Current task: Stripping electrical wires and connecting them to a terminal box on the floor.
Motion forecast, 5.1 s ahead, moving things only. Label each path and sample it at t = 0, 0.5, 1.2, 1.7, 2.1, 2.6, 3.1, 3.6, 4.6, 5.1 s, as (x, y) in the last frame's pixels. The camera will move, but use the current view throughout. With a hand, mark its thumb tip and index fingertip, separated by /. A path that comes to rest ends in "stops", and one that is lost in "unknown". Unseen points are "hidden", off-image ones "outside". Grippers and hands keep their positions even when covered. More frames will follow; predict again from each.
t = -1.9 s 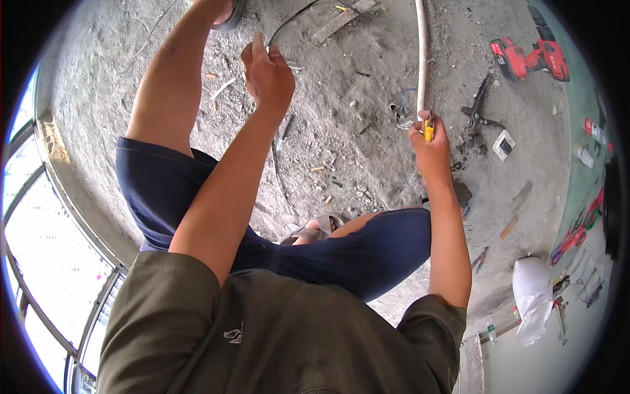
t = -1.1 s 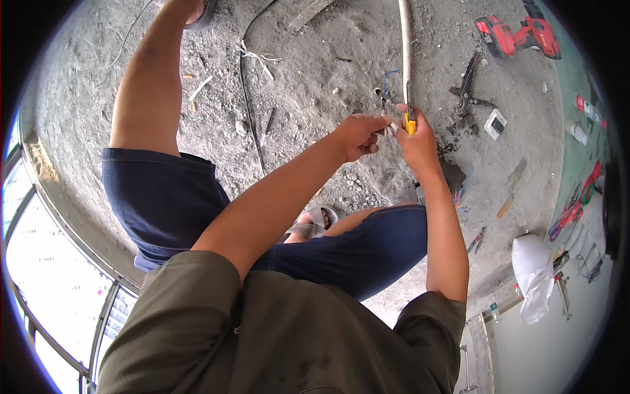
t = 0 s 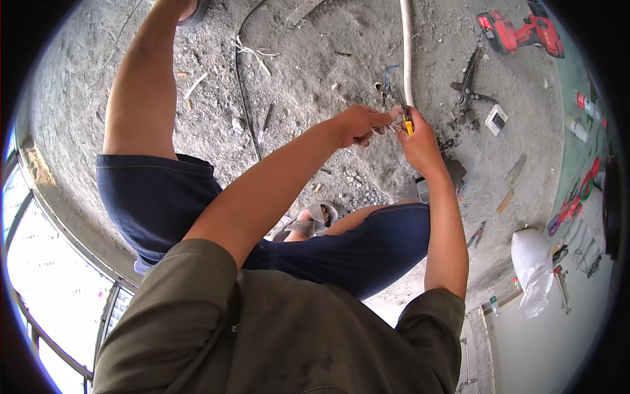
yellow-handled wire stripper: (408, 121) (412, 117) (395, 109) (414, 107) (406, 110) (407, 114) (405, 130) (409, 128) (406, 135) (413, 130)
thin blue and white wire bundle: (392, 120) (392, 116) (385, 111) (387, 114) (388, 117) (391, 117) (386, 114) (389, 110) (392, 110) (396, 106)
left hand: (393, 111)/(387, 127) (384, 114)/(380, 122) (380, 116)/(380, 120) (380, 116)/(384, 118) (380, 117)/(385, 116) (386, 117)/(388, 123) (382, 115)/(383, 120) (380, 115)/(382, 118) (388, 105)/(393, 112) (380, 110)/(386, 109)
right hand: (399, 128)/(401, 109) (413, 126)/(415, 104) (390, 114)/(396, 95) (401, 115)/(402, 102) (397, 120)/(396, 106) (397, 119)/(397, 109) (390, 121)/(394, 127) (408, 106)/(409, 114) (401, 115)/(403, 127) (412, 108)/(411, 115)

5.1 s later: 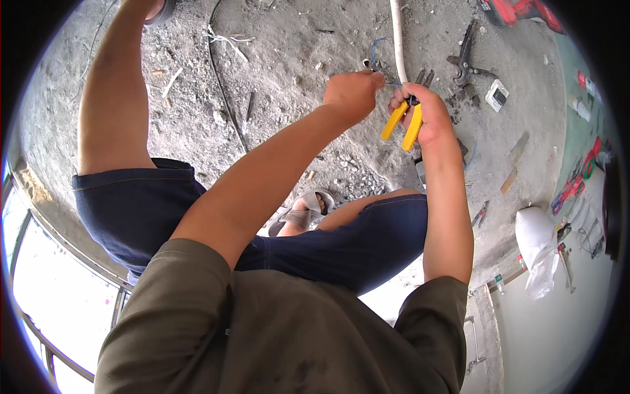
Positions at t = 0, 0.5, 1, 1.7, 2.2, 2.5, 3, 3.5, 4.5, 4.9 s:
yellow-handled wire stripper: (409, 108) (412, 108) (442, 106) (388, 102) (382, 100) (379, 99) (378, 104) (384, 116) (490, 230) (495, 225)
thin blue and white wire bundle: (389, 84) (388, 86) (388, 78) (377, 79) (370, 73) (369, 72) (369, 71) (375, 68) stops
left hand: (372, 89)/(379, 87) (384, 91)/(382, 93) (381, 87)/(386, 93) (367, 89)/(369, 95) (365, 89)/(367, 95) (362, 90)/(366, 95) (362, 89)/(365, 94) (345, 91)/(345, 95) (62, 151)/(54, 146) (45, 236)/(36, 220)
right hand: (406, 85)/(406, 92) (406, 85)/(406, 94) (454, 106)/(428, 85) (391, 124)/(384, 95) (380, 117)/(374, 94) (373, 112)/(366, 101) (374, 116)/(365, 101) (385, 136)/(371, 112) (478, 240)/(502, 209) (481, 235)/(504, 210)

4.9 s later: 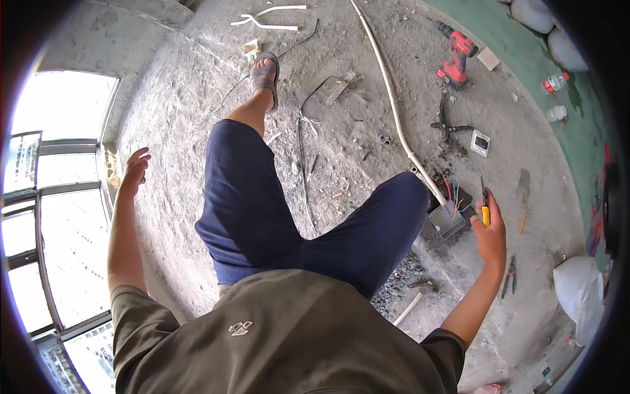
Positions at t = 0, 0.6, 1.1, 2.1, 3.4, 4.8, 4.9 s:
yellow-handled wire stripper: (485, 209) (558, 252) hidden (501, 139) (362, 278) (397, 212) (383, 208)
small white pipe clip: hidden hidden hidden hidden (329, 105) (355, 98) (359, 101)
left hand: (150, 157)/(150, 147) (251, 99)/(255, 98) (288, 69)/(291, 63) (260, 22)/(275, 17) (336, 109)/(335, 107) (358, 101)/(358, 101) (361, 103)/(362, 103)
right hand: (477, 222)/(487, 192) (543, 268)/(559, 234) unknown

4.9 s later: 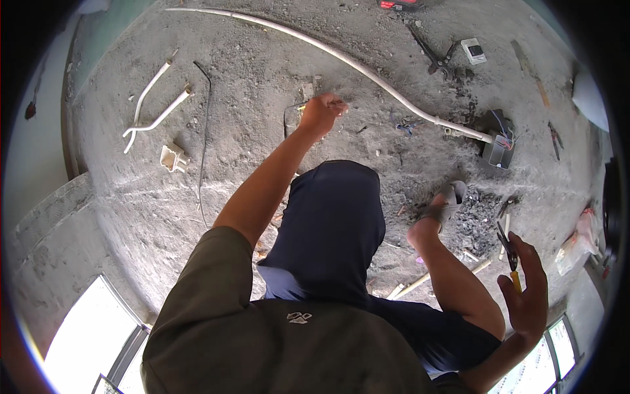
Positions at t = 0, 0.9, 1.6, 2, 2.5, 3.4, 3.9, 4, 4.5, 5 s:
yellow-handled wire stripper: (513, 269) (501, 281) (498, 271) (510, 255) (445, 165) (418, 151) stops
thin blue and white wire bundle: (404, 128) (404, 128) (406, 128) (404, 140) (419, 133) (414, 136) (413, 136) (413, 136) (412, 135) (415, 144)
small white pipe clip: (341, 107) (406, 94) (419, 82) stops
left hand: (344, 107)/(342, 104) (404, 91)/(399, 90) (405, 133)/(403, 119) (402, 139)/(403, 139) (419, 132)/(421, 134) (419, 132)/(417, 130) (418, 132)/(417, 130) (417, 133)/(417, 133) (415, 132)/(415, 131) (424, 142)/(417, 143)
right hand: (505, 279)/(515, 238) (492, 292)/(505, 254) (490, 285)/(502, 247) (493, 261)/(507, 224) (437, 172)/(446, 160) (412, 156)/(428, 143) stops

